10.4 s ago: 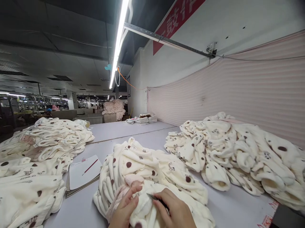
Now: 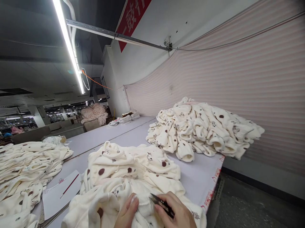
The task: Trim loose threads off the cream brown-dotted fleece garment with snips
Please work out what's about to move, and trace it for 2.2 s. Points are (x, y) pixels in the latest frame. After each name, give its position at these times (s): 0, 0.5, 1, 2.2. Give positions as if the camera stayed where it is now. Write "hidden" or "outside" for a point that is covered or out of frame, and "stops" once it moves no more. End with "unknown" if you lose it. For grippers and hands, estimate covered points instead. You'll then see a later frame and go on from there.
black thread snips: (162, 205) (175, 212) (187, 219) hidden
cream brown-dotted fleece garment: (141, 204) (141, 206) (141, 208) (134, 227)

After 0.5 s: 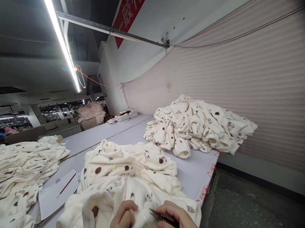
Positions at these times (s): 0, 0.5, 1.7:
black thread snips: (171, 207) (183, 213) hidden
cream brown-dotted fleece garment: (138, 203) (138, 206) (131, 225)

